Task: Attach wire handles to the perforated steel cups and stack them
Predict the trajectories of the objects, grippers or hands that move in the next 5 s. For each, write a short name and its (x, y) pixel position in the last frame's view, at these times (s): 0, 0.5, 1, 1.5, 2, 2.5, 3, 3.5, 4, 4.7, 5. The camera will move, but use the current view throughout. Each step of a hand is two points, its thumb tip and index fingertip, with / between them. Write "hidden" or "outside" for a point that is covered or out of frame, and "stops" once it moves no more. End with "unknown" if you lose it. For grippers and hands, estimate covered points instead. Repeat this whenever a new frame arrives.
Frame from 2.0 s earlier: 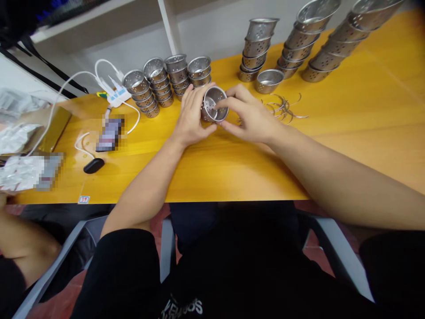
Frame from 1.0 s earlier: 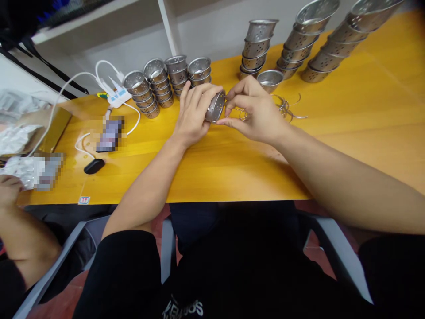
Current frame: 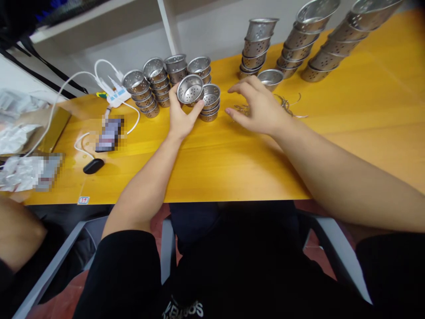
perforated steel cup: (191, 90) (207, 89) (208, 91) (209, 91) (215, 80) stops
perforated steel cup: (270, 79) (270, 79) (270, 79) (270, 79) (263, 85) (232, 81) (215, 108) (214, 108) (216, 109) (184, 92) (191, 93)
left hand: (198, 100)/(181, 74) (206, 104)/(197, 80) (206, 104)/(203, 87) (208, 103)/(201, 84) (210, 110)/(203, 101) (215, 116)/(208, 92) (222, 128)/(218, 91) (219, 119)/(221, 99) (216, 120)/(225, 100) (191, 93)/(187, 85) (184, 88)/(191, 89)
right hand: (222, 118)/(221, 93) (214, 125)/(208, 89) (213, 125)/(208, 89) (218, 115)/(215, 84) (255, 90)/(259, 91) (230, 101)/(229, 101) (212, 130)/(211, 121) (219, 115)/(222, 117) (219, 119)/(228, 116) (236, 117)/(239, 104) (220, 114)/(224, 82)

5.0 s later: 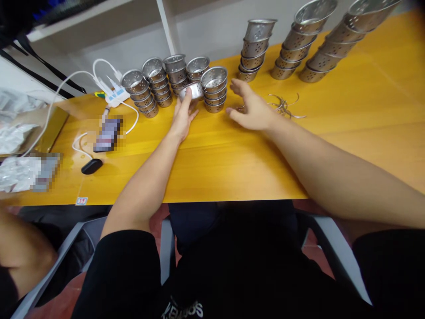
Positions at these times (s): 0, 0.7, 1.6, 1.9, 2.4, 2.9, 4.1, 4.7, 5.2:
perforated steel cup: (214, 80) (215, 100) hidden hidden hidden hidden hidden hidden hidden
short stack of steel cups: (215, 100) (213, 117) (215, 121) (217, 123) (216, 124) (216, 125) (215, 121) (224, 92) (231, 77)
perforated steel cup: (191, 93) (202, 87) (216, 97) (218, 95) (218, 97) (218, 96) (217, 97) (224, 69) (235, 48)
left hand: (183, 88)/(190, 89) (200, 107)/(195, 81) (218, 120)/(210, 91) (220, 118)/(213, 94) (223, 118)/(216, 95) (220, 120)/(214, 95) (220, 124)/(211, 93) (211, 114)/(206, 101) (212, 121)/(213, 109)
right hand: (220, 114)/(223, 82) (215, 126)/(210, 95) (210, 117)/(205, 89) (207, 120)/(206, 109) (209, 118)/(205, 113) (207, 119)/(205, 111) (214, 118)/(211, 79) (213, 126)/(209, 111) (231, 96)/(236, 88)

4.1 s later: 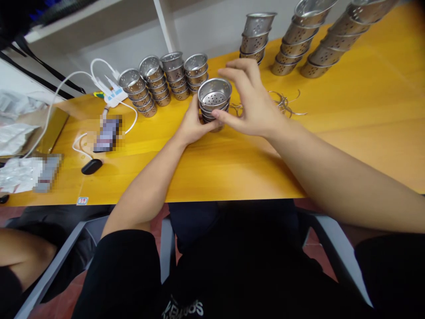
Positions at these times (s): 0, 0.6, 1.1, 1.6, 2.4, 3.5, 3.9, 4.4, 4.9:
short stack of steel cups: (214, 120) (221, 90) (224, 76) stops
perforated steel cup: (215, 95) (220, 66) (228, 46) stops
perforated steel cup: (259, 24) (259, 24) (259, 24) (256, 26) (271, 0) (212, 108) (212, 107) (215, 109) (216, 110)
perforated steel cup: (254, 43) (254, 43) (254, 43) (254, 43) (252, 11) (205, 112) stops
left hand: (219, 122)/(209, 91) (210, 113)/(205, 100) (210, 119)/(212, 107) (211, 122)/(212, 112) (211, 120)/(211, 107) (222, 121)/(214, 96) (223, 122)/(215, 94) (220, 127)/(217, 94) (217, 132)/(216, 94)
right hand: (211, 117)/(208, 77) (211, 125)/(208, 109) (230, 93)/(235, 86) (266, 58)/(262, 11) (267, 32)/(262, 8) (215, 130)/(208, 116) (221, 123)/(218, 115) (218, 123)/(211, 114) (226, 123)/(224, 113)

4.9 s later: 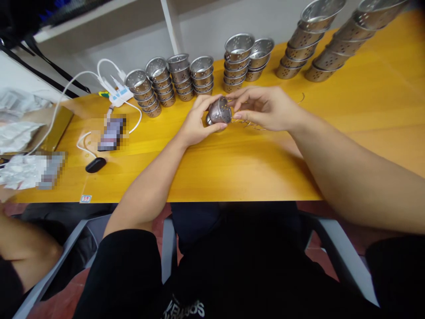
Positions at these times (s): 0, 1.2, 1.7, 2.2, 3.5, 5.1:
perforated steel cup: (221, 111) (219, 85) (200, 51) (202, 60) stops
perforated steel cup: (212, 116) (218, 120) (218, 120) (218, 120) (218, 120) (219, 124)
perforated steel cup: (262, 50) (262, 50) hidden hidden (257, 53) (241, 39)
nested perforated steel cups: (256, 71) (256, 71) (256, 71) (256, 71) (249, 73) (352, 80)
left hand: (222, 133)/(221, 96) (217, 119)/(207, 85) (216, 117)/(212, 94) (216, 118)/(212, 96) (220, 134)/(215, 104) (223, 127)/(212, 94)
right hand: (232, 123)/(229, 114) (206, 102)/(211, 72) (195, 69)/(206, 52) (197, 75)/(207, 62) (237, 70)/(248, 62) (242, 62)/(242, 59)

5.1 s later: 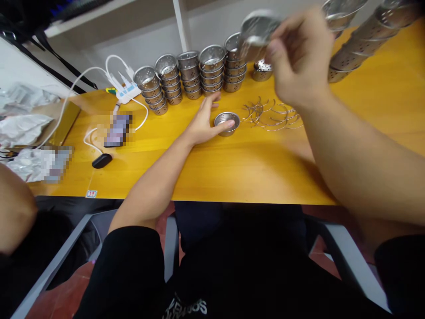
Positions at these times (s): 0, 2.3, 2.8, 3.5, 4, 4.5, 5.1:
perforated steel cup: (258, 35) (220, 105) (224, 108) (228, 108) (223, 104) (217, 102) (229, 105)
left hand: (230, 126)/(221, 93) (228, 117)/(220, 88) (228, 123)/(225, 92) (230, 119)/(233, 90) (227, 118)/(224, 86) (225, 114)/(215, 95) (229, 118)/(225, 93)
right hand: (256, 60)/(255, 57) (314, 94)/(311, 87) (217, 131)/(215, 123) (226, 116)/(230, 114) (234, 114)/(237, 112) (248, 118)/(266, 113) (236, 114)/(232, 111)

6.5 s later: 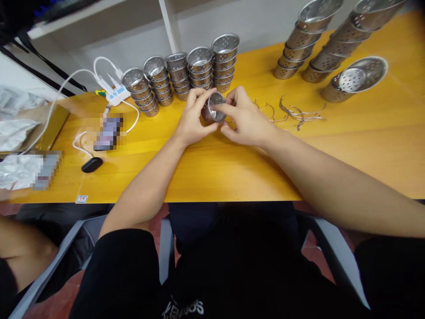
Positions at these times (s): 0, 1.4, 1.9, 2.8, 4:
perforated steel cup: (217, 127) (217, 127) (217, 127) (216, 121) (215, 117)
perforated steel cup: (214, 107) (204, 99) (207, 101) (214, 109) (214, 106)
nested perforated steel cups: (353, 80) (353, 80) (353, 80) (353, 80) (343, 85)
left hand: (220, 126)/(215, 90) (212, 115)/(199, 85) (212, 114)/(202, 94) (216, 127)/(211, 103) (210, 117)/(204, 98)
right hand: (212, 129)/(206, 110) (232, 106)/(234, 101) (222, 121)/(219, 99) (220, 121)/(214, 104) (303, 86)/(333, 66)

